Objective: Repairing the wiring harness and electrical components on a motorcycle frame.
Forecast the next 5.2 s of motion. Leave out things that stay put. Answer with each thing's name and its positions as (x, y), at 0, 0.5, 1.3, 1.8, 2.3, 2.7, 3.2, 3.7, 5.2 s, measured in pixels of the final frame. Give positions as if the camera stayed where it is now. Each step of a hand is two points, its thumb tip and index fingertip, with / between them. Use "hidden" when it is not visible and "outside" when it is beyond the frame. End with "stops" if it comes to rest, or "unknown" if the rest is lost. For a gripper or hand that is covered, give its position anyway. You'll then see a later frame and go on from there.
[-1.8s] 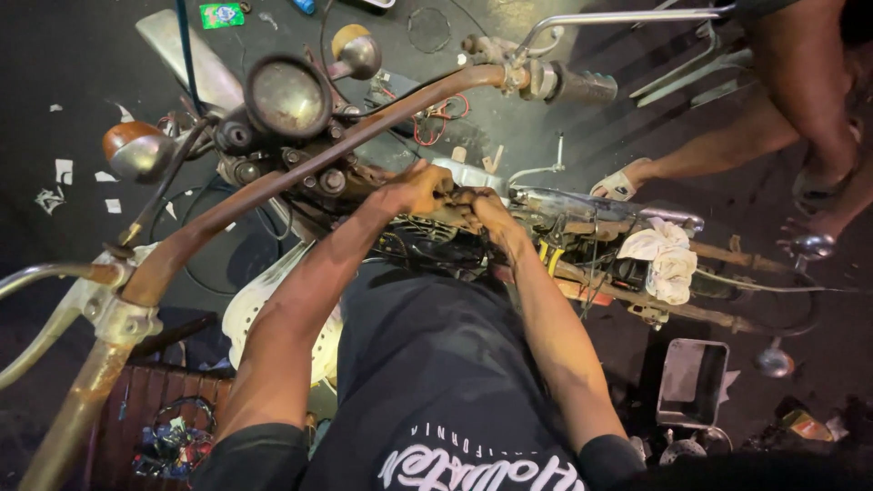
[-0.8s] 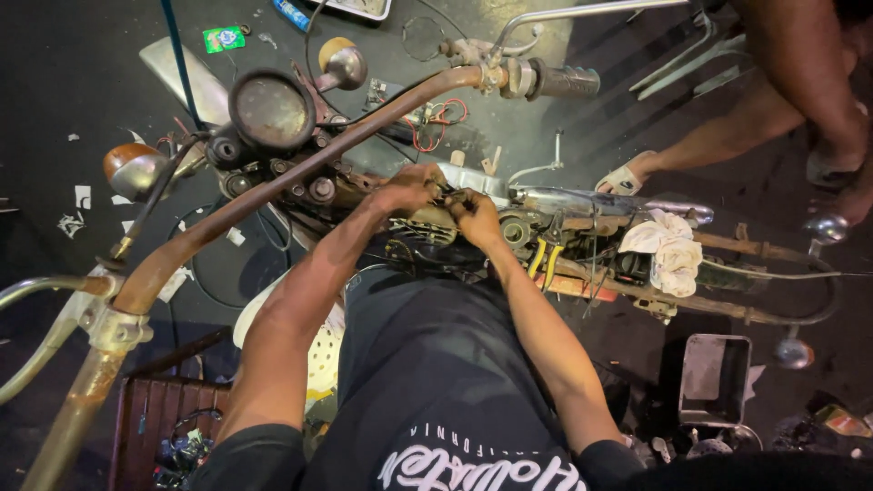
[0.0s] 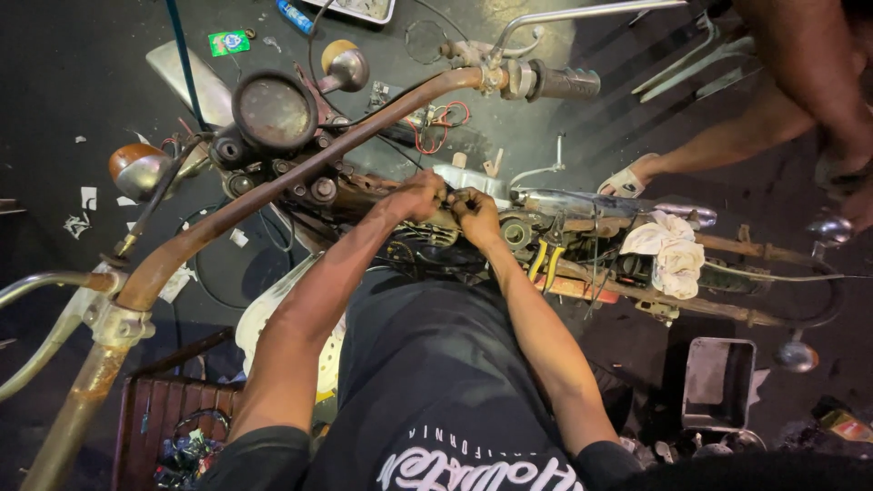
roll of black electrical tape: (516, 232) (516, 232) (516, 232) (516, 232) (516, 232) (516, 232) (516, 232) (516, 213) (513, 191)
left hand: (440, 204)/(440, 202) (443, 200)/(442, 199) (438, 207)/(440, 199) (441, 209)/(439, 204) (438, 198)/(441, 199) (439, 201)/(438, 194) (441, 194)/(440, 193) (441, 196)/(441, 191) (432, 187)/(444, 187)
right hand: (450, 199)/(449, 203) (450, 198)/(453, 204) (449, 197)/(453, 207) (448, 195)/(448, 197) (448, 197)/(450, 200) (447, 196)/(450, 198) (450, 195)/(452, 199) (500, 210)/(507, 208) (510, 212)/(515, 196)

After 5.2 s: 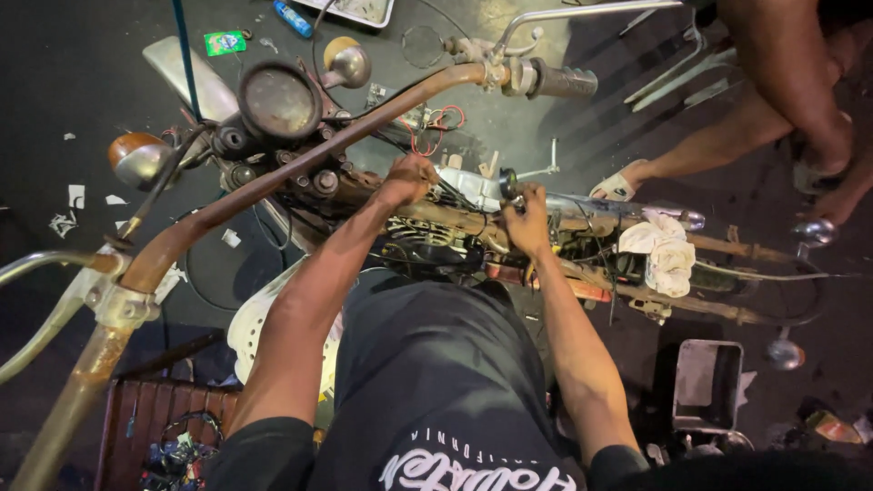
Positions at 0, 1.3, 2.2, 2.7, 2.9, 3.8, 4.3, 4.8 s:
roll of black electrical tape: (507, 184) (446, 181) (446, 188) (435, 163) (423, 154) (427, 161) (431, 181) (438, 180)
black wiring harness: (446, 188) (429, 179) (431, 179) (431, 178) (432, 176) (430, 180) (423, 177) (426, 173)
left hand: (427, 182)/(439, 181) (423, 180)/(428, 176) (422, 179)/(428, 177) (418, 178)/(429, 175) (422, 176)/(433, 177) (420, 181)/(424, 176) stops
right hand: (505, 205)/(510, 190) (452, 183)/(454, 174) (434, 189)/(442, 187) (433, 176)/(432, 168) (431, 173)/(431, 164) (426, 148)/(430, 158) (432, 184)/(431, 186) (424, 182)/(425, 172)

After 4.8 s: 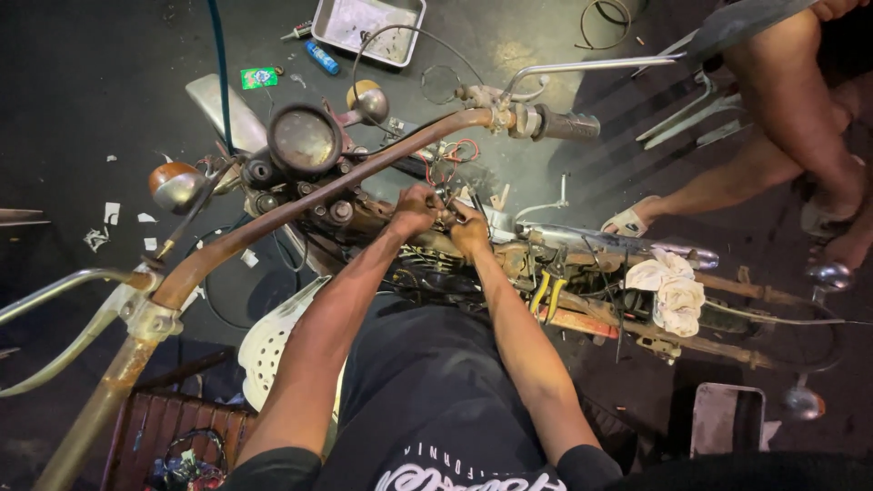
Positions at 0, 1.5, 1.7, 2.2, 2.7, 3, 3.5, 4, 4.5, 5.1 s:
roll of black electrical tape: (454, 213) (461, 213) (463, 216) (461, 208) (445, 186) (457, 220) (444, 198) (445, 201) (454, 213) (446, 206)
left hand: (437, 209)/(443, 207) (437, 206)/(446, 205) (438, 204)/(443, 208) (438, 206)/(444, 204) (439, 210)/(445, 207) (444, 207)/(443, 193) (436, 207)/(430, 180) stops
right hand: (441, 215)/(443, 205) (439, 222)/(467, 191) (445, 216)/(459, 207) (445, 206)/(449, 198) (460, 200)/(457, 198) (474, 193)/(467, 189) (449, 214)/(472, 186) (457, 190)/(489, 181) (458, 214)/(484, 181) (450, 222)/(478, 186)

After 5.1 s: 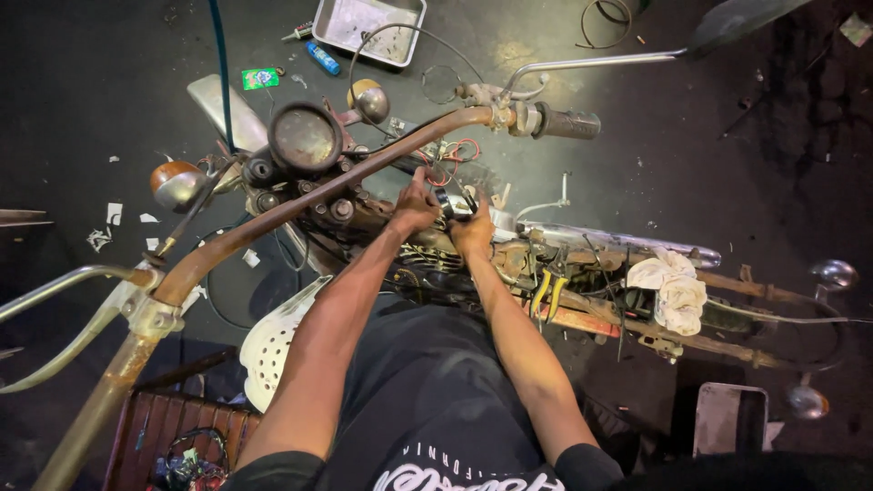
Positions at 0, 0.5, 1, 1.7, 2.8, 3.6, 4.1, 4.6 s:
roll of black electrical tape: (445, 205) (449, 209) (445, 202) (455, 218) (448, 205) (453, 216) (456, 223) (466, 218)
left hand: (433, 201)/(434, 177) (439, 216)/(439, 172) (437, 202)/(435, 173) (439, 205)/(436, 173) (440, 207)/(442, 187) (449, 210)/(442, 198) (451, 210)/(448, 196) (450, 213)/(450, 210)
right hand: (449, 220)/(477, 184) (465, 185)/(490, 186) (450, 218)/(486, 181) (451, 222)/(494, 185) (454, 221)/(471, 200) (457, 207)/(454, 211) (453, 204)/(455, 203) (451, 220)/(456, 211)

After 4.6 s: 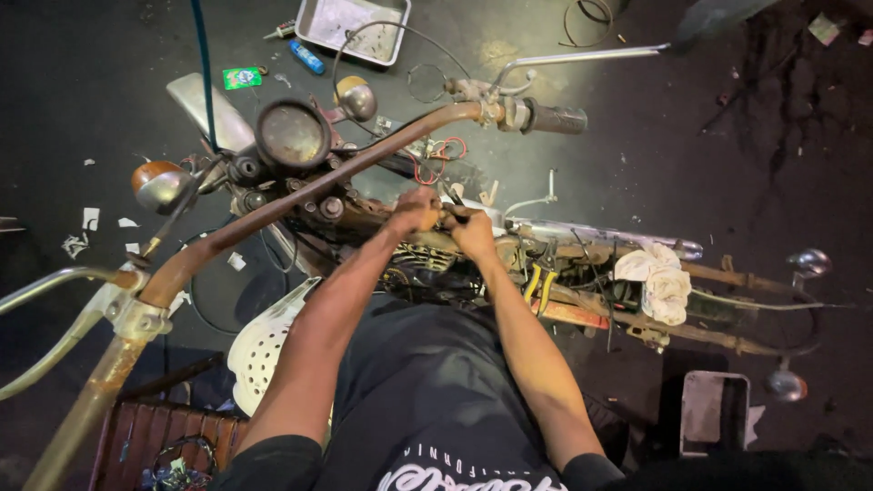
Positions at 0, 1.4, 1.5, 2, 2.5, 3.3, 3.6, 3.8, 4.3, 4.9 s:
roll of black electrical tape: (456, 214) (429, 200) (431, 207) (447, 222) (452, 216) (448, 210) hidden hidden hidden hidden
left hand: (439, 210)/(439, 207) (421, 209)/(438, 194) (421, 214)/(442, 209) (441, 208)/(436, 201) (434, 203)/(435, 206) (437, 202)/(437, 202) (437, 199)/(436, 195) (428, 196)/(431, 197) (432, 203)/(433, 200) (421, 197)/(426, 196)
right hand: (440, 216)/(445, 207) (442, 203)/(441, 203) (445, 206)/(443, 205) (443, 201)/(442, 200) (433, 215)/(437, 204) (430, 214)/(428, 206) (440, 213)/(440, 203) (445, 207)/(444, 200) (430, 219)/(427, 212) (424, 214)/(434, 205)

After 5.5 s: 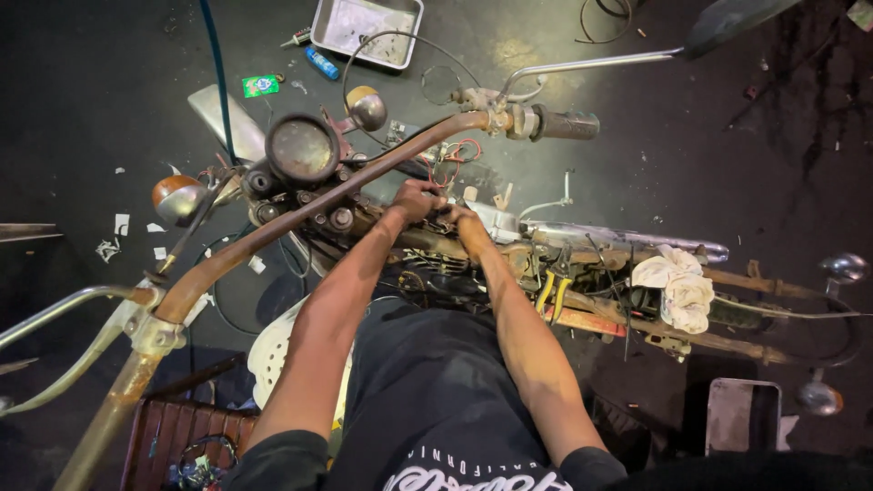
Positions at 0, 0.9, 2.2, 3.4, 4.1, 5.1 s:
black wiring harness: (447, 206) (446, 215) (451, 214) (448, 216) (443, 214) (467, 212)
right hand: (447, 219)/(437, 213) (442, 220)/(437, 210) (450, 220)/(440, 211) (446, 222)/(446, 214) (447, 222)/(456, 221) (501, 260)/(508, 246)

